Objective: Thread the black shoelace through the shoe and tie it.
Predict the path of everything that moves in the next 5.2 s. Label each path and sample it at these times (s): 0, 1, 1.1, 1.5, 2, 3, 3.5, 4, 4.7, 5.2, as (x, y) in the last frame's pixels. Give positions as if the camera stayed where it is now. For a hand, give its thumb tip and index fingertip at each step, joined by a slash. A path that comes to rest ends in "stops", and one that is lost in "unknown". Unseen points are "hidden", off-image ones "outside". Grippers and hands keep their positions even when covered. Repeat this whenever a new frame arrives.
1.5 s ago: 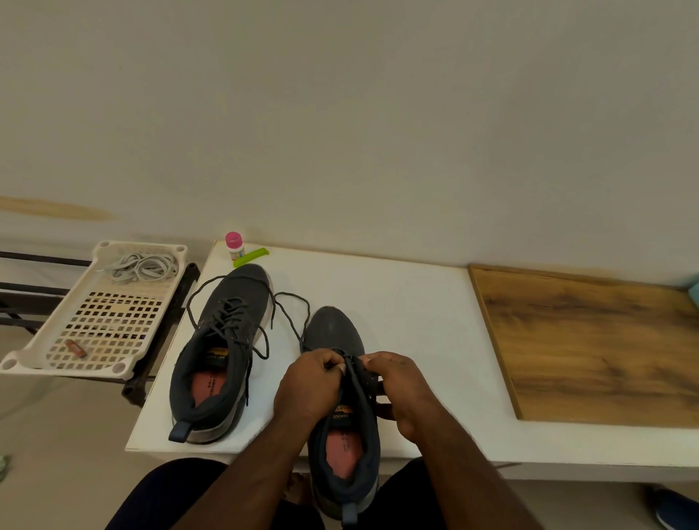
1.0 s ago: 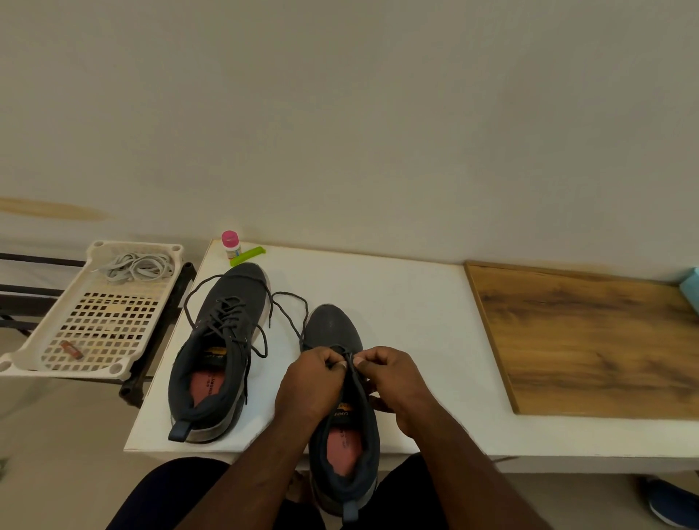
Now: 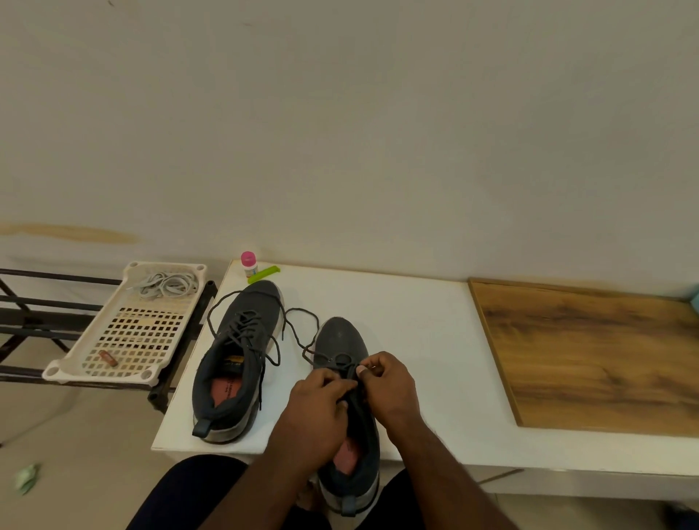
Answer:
black shoelace: (312, 337) (335, 354) (346, 355) (355, 356) (347, 354) (363, 356) (377, 346) (400, 339) (406, 334) (407, 329)
left hand: (342, 392)/(358, 370) (347, 393)/(366, 368) (343, 390)/(360, 362) (345, 387)/(365, 364) (344, 387)/(366, 367) (348, 388)/(365, 373) (344, 388)/(364, 367) (346, 391)/(364, 367) (352, 392)/(368, 370) (382, 403)/(385, 420)
right hand: (361, 368)/(359, 369) (365, 354)/(365, 360) (377, 341)/(377, 348) (364, 353)/(361, 353) (357, 362)/(349, 358) (357, 364)/(355, 355) (359, 362)/(355, 361) (360, 349)/(355, 345) (375, 334)/(371, 337) (385, 331)/(389, 320)

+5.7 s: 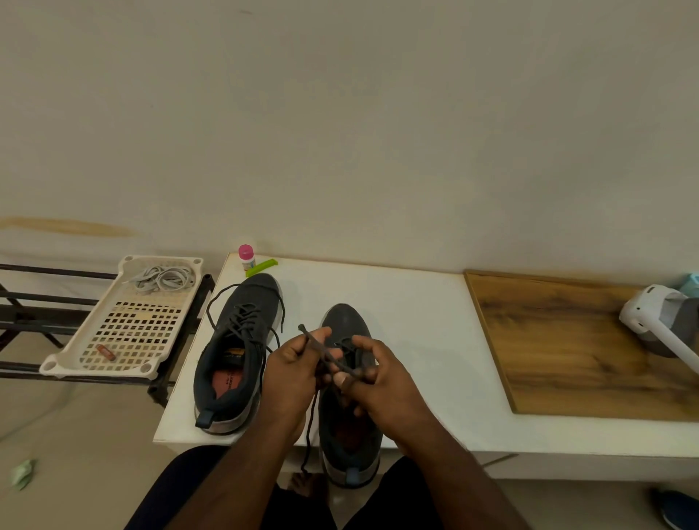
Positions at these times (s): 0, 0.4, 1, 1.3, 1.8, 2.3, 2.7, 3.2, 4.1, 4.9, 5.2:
black shoelace: (333, 362) (384, 331) (379, 346) (352, 354) (374, 353) (375, 352) (375, 349) (376, 349) (374, 351) (337, 360) (336, 359)
left hand: (319, 338)/(330, 332) (334, 352)/(329, 348) (348, 368)/(338, 361) (330, 360)/(335, 361) (325, 358)/(333, 360) (326, 359)/(334, 359) (322, 355)/(332, 363) (325, 357)/(336, 355) (319, 351)/(326, 351) (288, 325)/(293, 328) (321, 350)/(326, 356)
right hand: (336, 377)/(350, 338) (420, 335)/(426, 332) (380, 337)/(373, 324) (352, 354)/(346, 355) (351, 364)/(342, 365) (341, 358)/(337, 365) (342, 360)/(337, 362) (343, 362)/(336, 362) (330, 386)/(327, 361) stops

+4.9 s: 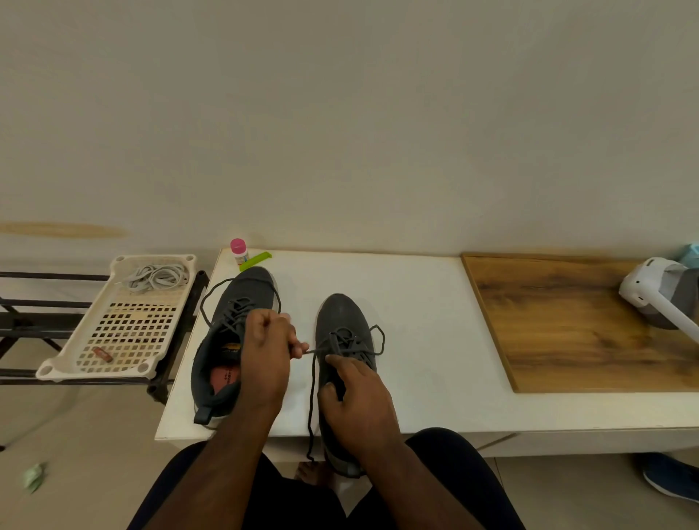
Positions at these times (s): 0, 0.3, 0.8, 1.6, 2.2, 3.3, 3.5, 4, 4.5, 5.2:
black shoelace: (333, 350) (332, 348) (327, 350) (321, 349) (308, 371) (323, 308) (343, 331) (350, 333) (344, 334) (321, 339)
left hand: (282, 317)/(287, 319) (317, 340)/(322, 346) (321, 355)/(323, 344) (314, 336)/(311, 362) (302, 352)/(302, 362) (285, 301)/(272, 281) (344, 318)/(361, 299) (350, 323)/(369, 312) (341, 324)/(354, 320) (341, 351)/(344, 355)
right hand: (328, 381)/(325, 352) (328, 380)/(325, 351) (327, 379)/(323, 354) (328, 380)/(324, 353) (327, 373)/(318, 371) (379, 331)/(374, 319) (356, 317)/(350, 317) (367, 323)/(366, 324) (359, 326)/(358, 315) (349, 361)/(353, 368)

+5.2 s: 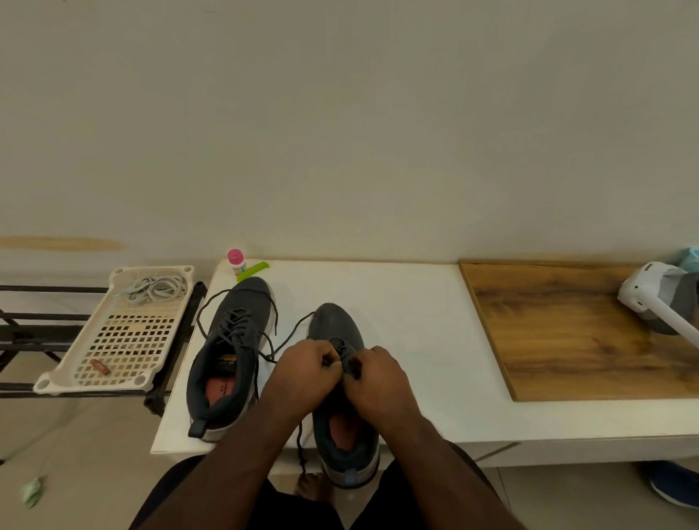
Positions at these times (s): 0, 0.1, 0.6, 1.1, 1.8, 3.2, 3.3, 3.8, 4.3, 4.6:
black shoelace: (317, 350) (317, 349) (312, 350) (311, 351) (313, 349) (350, 355) (353, 354) (362, 348) (363, 343) (368, 338)
left hand: (336, 361)/(340, 365) (339, 361)/(341, 367) (347, 359)/(348, 370) (337, 361)/(344, 375) (336, 357)/(348, 363) (341, 388)/(355, 361) stops
right hand: (344, 372)/(348, 378) (355, 364)/(349, 370) (350, 359)/(345, 365) (366, 357)/(352, 367) (359, 357)/(349, 361) (352, 361)/(350, 366) (368, 342)/(364, 349) (384, 332)/(380, 333) (361, 347)/(357, 351) (366, 334)/(362, 341)

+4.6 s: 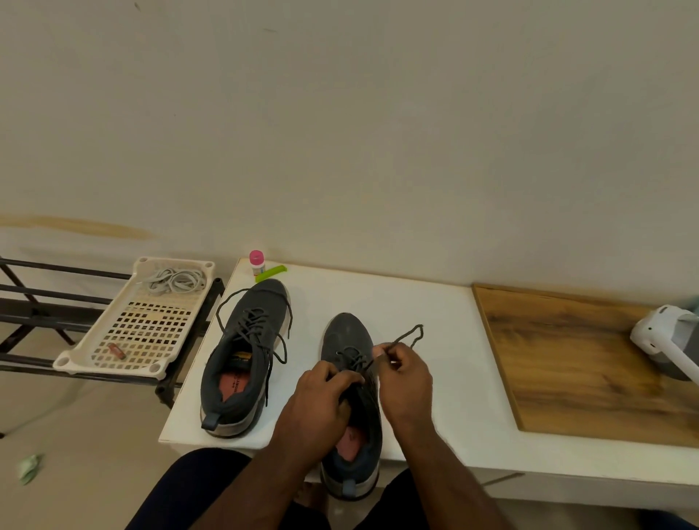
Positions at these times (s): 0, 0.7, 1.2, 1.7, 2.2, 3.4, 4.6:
black shoelace: (382, 351) (384, 354) (381, 355) (344, 362) (353, 364) (395, 384) (367, 368)
left hand: (349, 393)/(364, 371) (351, 395)/(367, 373) (343, 390)/(359, 367) (321, 339)/(338, 340) (375, 389)/(379, 398) (352, 387)/(345, 370) (338, 375)/(344, 373)
right hand: (381, 346)/(376, 353) (374, 356)/(371, 360) (385, 351)/(379, 355) (357, 376)/(345, 373) (342, 342)/(334, 339) (400, 346)/(394, 344) (352, 373)/(353, 385)

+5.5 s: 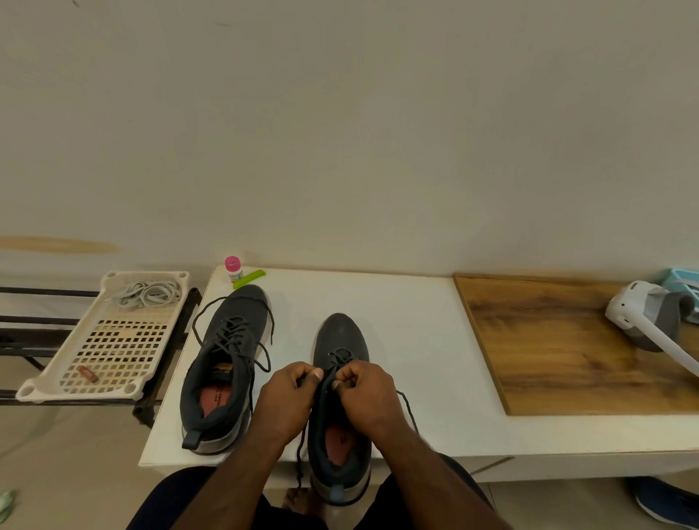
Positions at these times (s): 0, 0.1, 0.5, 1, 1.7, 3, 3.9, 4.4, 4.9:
black shoelace: (349, 369) (349, 369) (349, 369) (349, 370) (344, 367) (337, 373) (337, 369) (317, 364) (313, 361)
left hand: (319, 369)/(325, 382) (319, 370)/(326, 381) (320, 370)/(326, 379) (320, 373)/(325, 383) (322, 376)/(329, 378) (300, 355)/(309, 355) (327, 374)/(334, 376) (320, 363)/(326, 370) (292, 340)/(300, 344)
right hand: (337, 379)/(333, 382) (337, 378)/(333, 383) (341, 379)/(333, 384) (343, 381)/(335, 388) (346, 382)/(342, 370) (317, 418)/(319, 377) (318, 418)/(315, 388) (315, 422)/(315, 383) (316, 419)/(319, 381)

